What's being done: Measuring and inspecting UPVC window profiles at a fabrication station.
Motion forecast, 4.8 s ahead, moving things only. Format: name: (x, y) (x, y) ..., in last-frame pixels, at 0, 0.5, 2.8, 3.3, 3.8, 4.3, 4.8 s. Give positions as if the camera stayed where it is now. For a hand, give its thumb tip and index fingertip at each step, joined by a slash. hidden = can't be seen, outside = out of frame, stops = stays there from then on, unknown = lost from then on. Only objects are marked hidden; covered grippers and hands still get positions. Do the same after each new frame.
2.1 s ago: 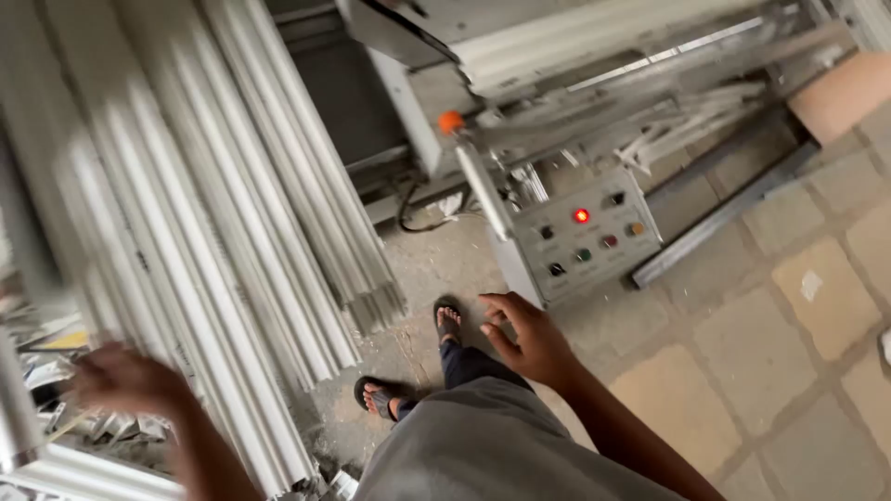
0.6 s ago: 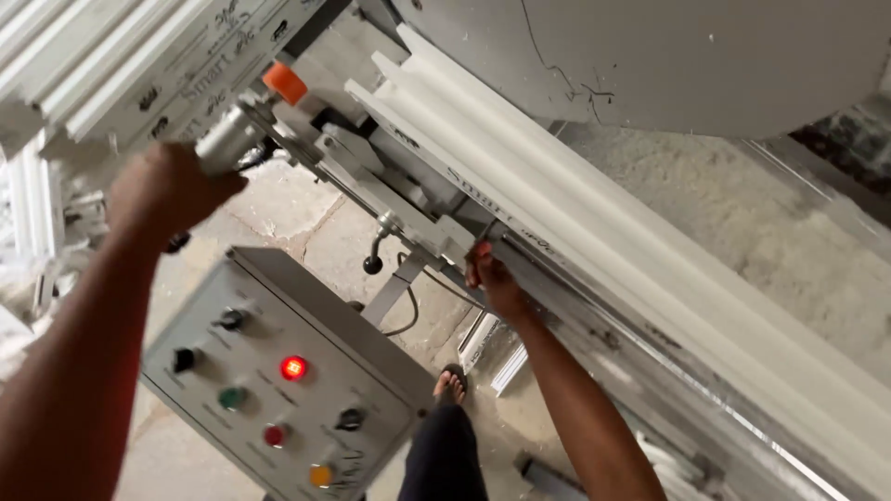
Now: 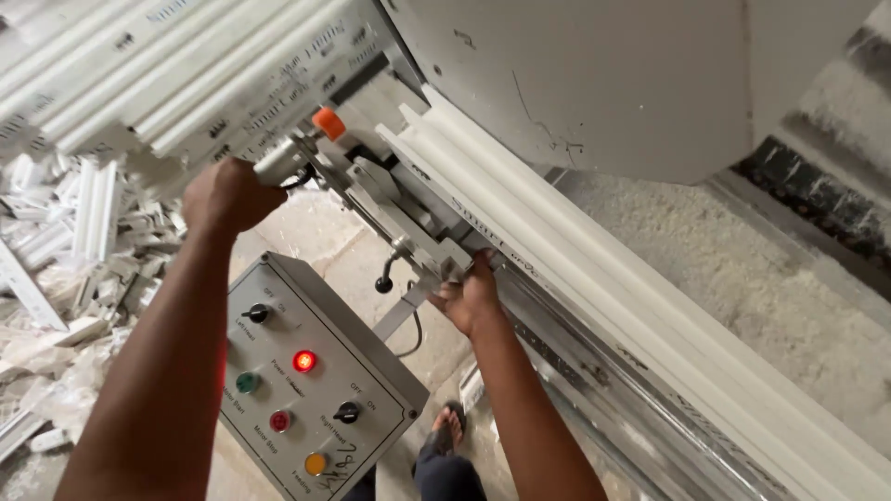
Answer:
grey sliding saw head with clamp and control panel: (362, 111) (376, 124) outside outside outside (421, 64) (423, 66)
left hand: (282, 197)/(254, 198) (312, 227)/(297, 216) outside outside outside outside unknown
right hand: (487, 255)/(455, 262) (534, 387)/(502, 402) unknown

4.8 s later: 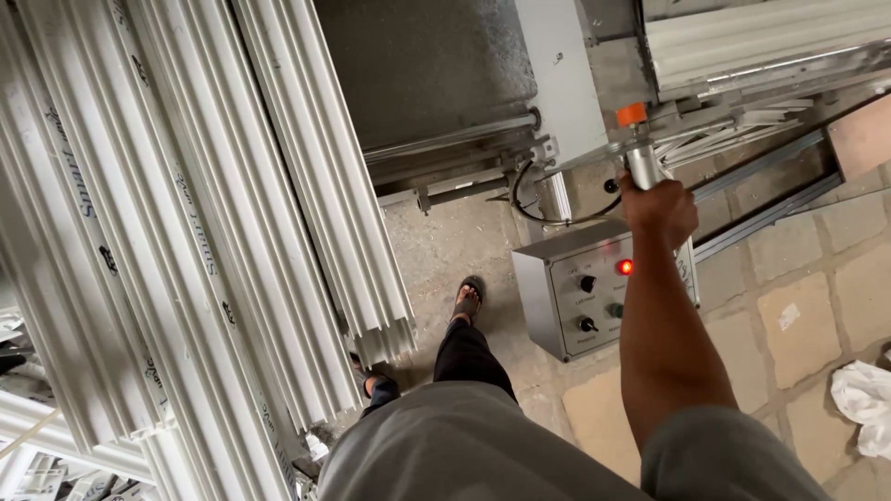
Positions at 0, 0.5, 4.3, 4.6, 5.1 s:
grey sliding saw head with clamp and control panel: (620, 70) (624, 67) hidden (612, 77) (624, 88)

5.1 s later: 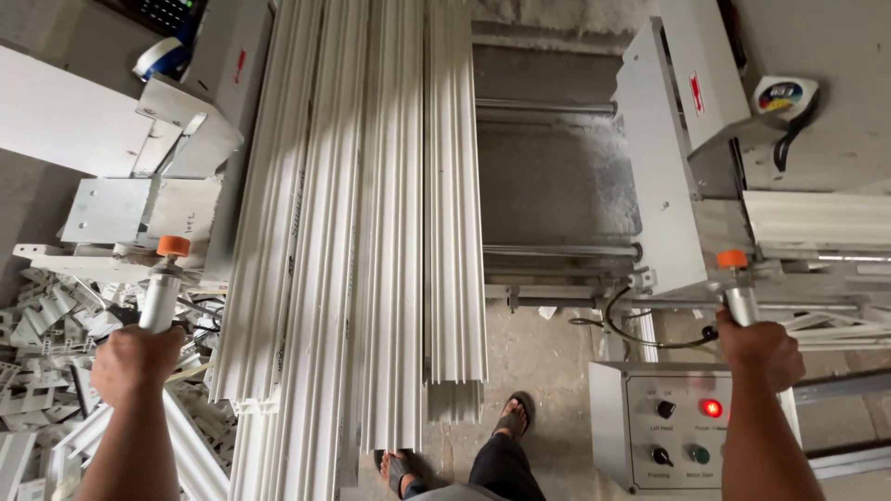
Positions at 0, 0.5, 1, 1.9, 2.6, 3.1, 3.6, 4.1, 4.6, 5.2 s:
short white UPVC profile: (452, 174) (452, 174) (452, 174) (464, 169) (464, 167) (450, 171) (468, 221) (465, 217) (455, 213) (445, 200)
grey sliding saw head with clamp and control panel: (724, 216) (723, 230) (700, 230) stops
left hand: (175, 339)/(150, 350) (317, 329)/(315, 292) (473, 335)/(424, 286) (496, 291)/(418, 298) (503, 306)/(435, 310) (464, 312)/(421, 312) (456, 385)/(455, 399) (448, 383)/(454, 376) (453, 401)/(445, 400) (391, 333)/(401, 356)
right hand: (715, 311)/(748, 347) (714, 317)/(746, 349) (488, 329)/(483, 324) (484, 298)/(468, 315) (480, 294)/(469, 310) (457, 302)/(458, 329) (472, 327)/(479, 339) (472, 324)/(475, 328) (468, 330)/(466, 332) (470, 269)/(458, 263)

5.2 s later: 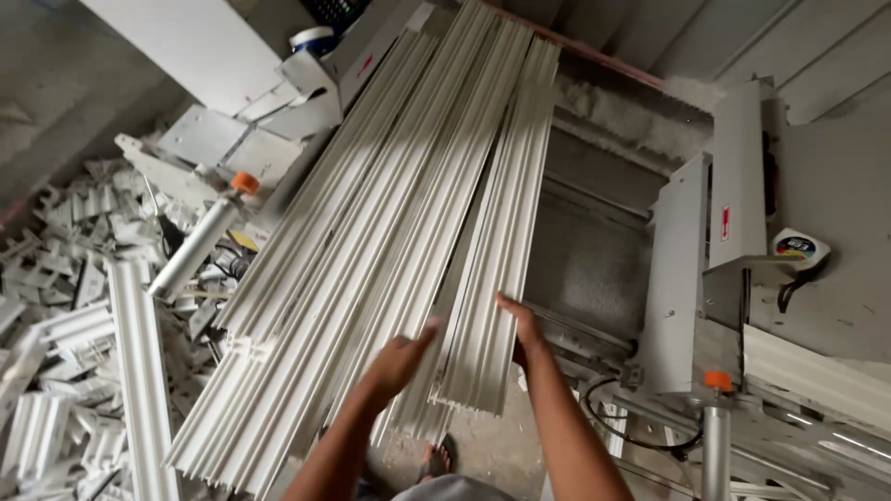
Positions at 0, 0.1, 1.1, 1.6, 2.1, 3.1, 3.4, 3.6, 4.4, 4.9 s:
short white UPVC profile: (504, 230) (506, 225) (537, 262) (534, 246) (543, 261) (549, 243) (557, 242) (554, 252) (562, 249) (562, 249)
long white UPVC profile: (434, 216) (434, 216) (434, 216) (434, 216) (434, 216) (434, 216) (430, 247) (434, 253) (442, 244) (472, 165)
left hand: (428, 323)/(423, 351) (468, 317)/(459, 351) (513, 352)/(479, 370) (435, 400)/(421, 397) unknown
right hand: (506, 298)/(495, 289) (495, 296)/(482, 298) (528, 346)/(523, 348) (515, 333)/(514, 347) (521, 349)/(520, 371) (516, 360)/(526, 376) (521, 361)/(530, 378) (522, 363)/(530, 378) (395, 357)/(416, 358) (486, 206)/(460, 216)

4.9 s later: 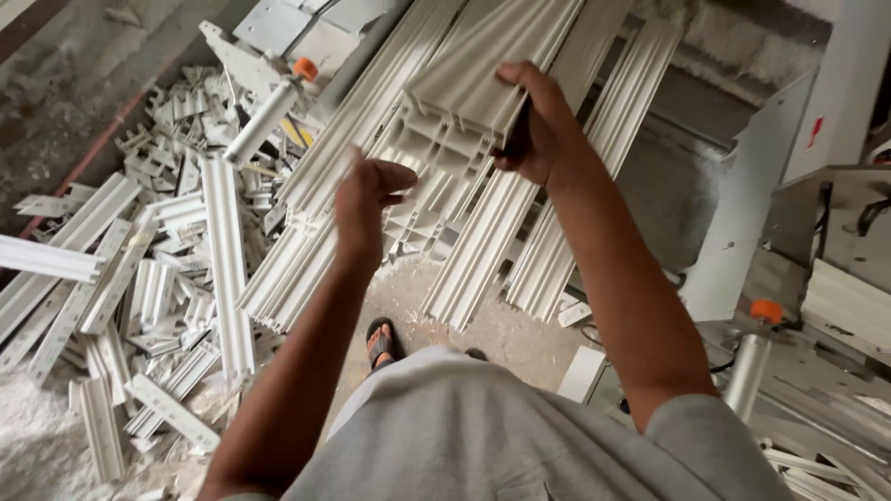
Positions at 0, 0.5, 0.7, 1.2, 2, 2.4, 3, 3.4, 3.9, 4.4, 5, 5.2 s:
long white UPVC profile: (508, 49) (498, 51) (492, 47) (484, 72) (468, 133) (467, 167) (479, 161) (467, 173) (471, 163) (486, 157) stops
long white UPVC profile: (452, 167) (447, 201) (475, 168) (498, 136) (492, 180) hidden hidden hidden hidden hidden hidden hidden
long white UPVC profile: (327, 244) (327, 244) (327, 244) (327, 244) (327, 244) (327, 244) (327, 244) (327, 244) (327, 244) (276, 189) (291, 147) (290, 158)
left hand: (362, 160)/(401, 173) (435, 234)/(406, 196) (423, 256)/(409, 218) (414, 274)/(398, 252) (390, 323)/(390, 309) (399, 341)/(396, 325) (339, 343)/(386, 345) (336, 368)/(363, 376) (305, 314)/(317, 316) (316, 320)/(334, 316) (281, 186)/(305, 187) (263, 191)/(299, 193)
right hand: (503, 67)/(480, 90) (496, 88)/(473, 115) (469, 87)/(448, 116) (459, 113)/(440, 147) (427, 214)/(447, 223) (413, 275)/(417, 282) (426, 301)/(435, 298) (424, 278)/(449, 229) (424, 282)/(449, 231) (432, 303)/(432, 266) (399, 286)/(430, 287) (409, 267)/(433, 279)

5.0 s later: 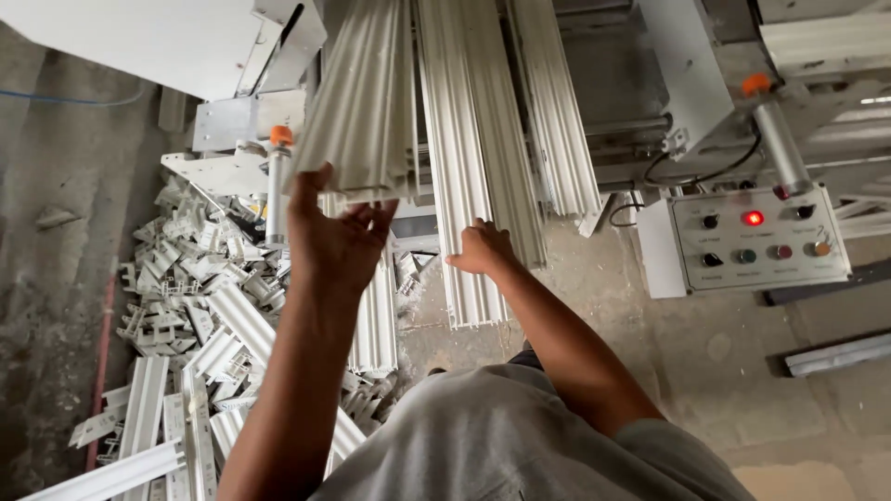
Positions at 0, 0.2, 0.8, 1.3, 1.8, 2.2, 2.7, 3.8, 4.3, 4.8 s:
long white UPVC profile: (365, 84) (366, 90) (383, 112) (381, 125) (377, 118) (392, 134) (400, 153) (392, 171) (373, 178) (389, 184)
left hand: (336, 176)/(344, 184) (323, 188)/(340, 195) (356, 269)/(393, 262) (340, 287)/(369, 275) (356, 274)/(383, 265) (362, 322)/(395, 298) (395, 284)/(397, 299) (398, 319)/(411, 330) (399, 348)/(415, 379) (403, 368)/(420, 381)
right hand: (448, 261)/(473, 248) (447, 239)/(472, 240) (432, 144)/(414, 154) (424, 175)/(407, 179) (426, 168)/(409, 173) (439, 193)/(431, 208) (425, 191)/(412, 202) (447, 296)/(447, 298) (407, 351)/(425, 355) (428, 357)/(440, 369)

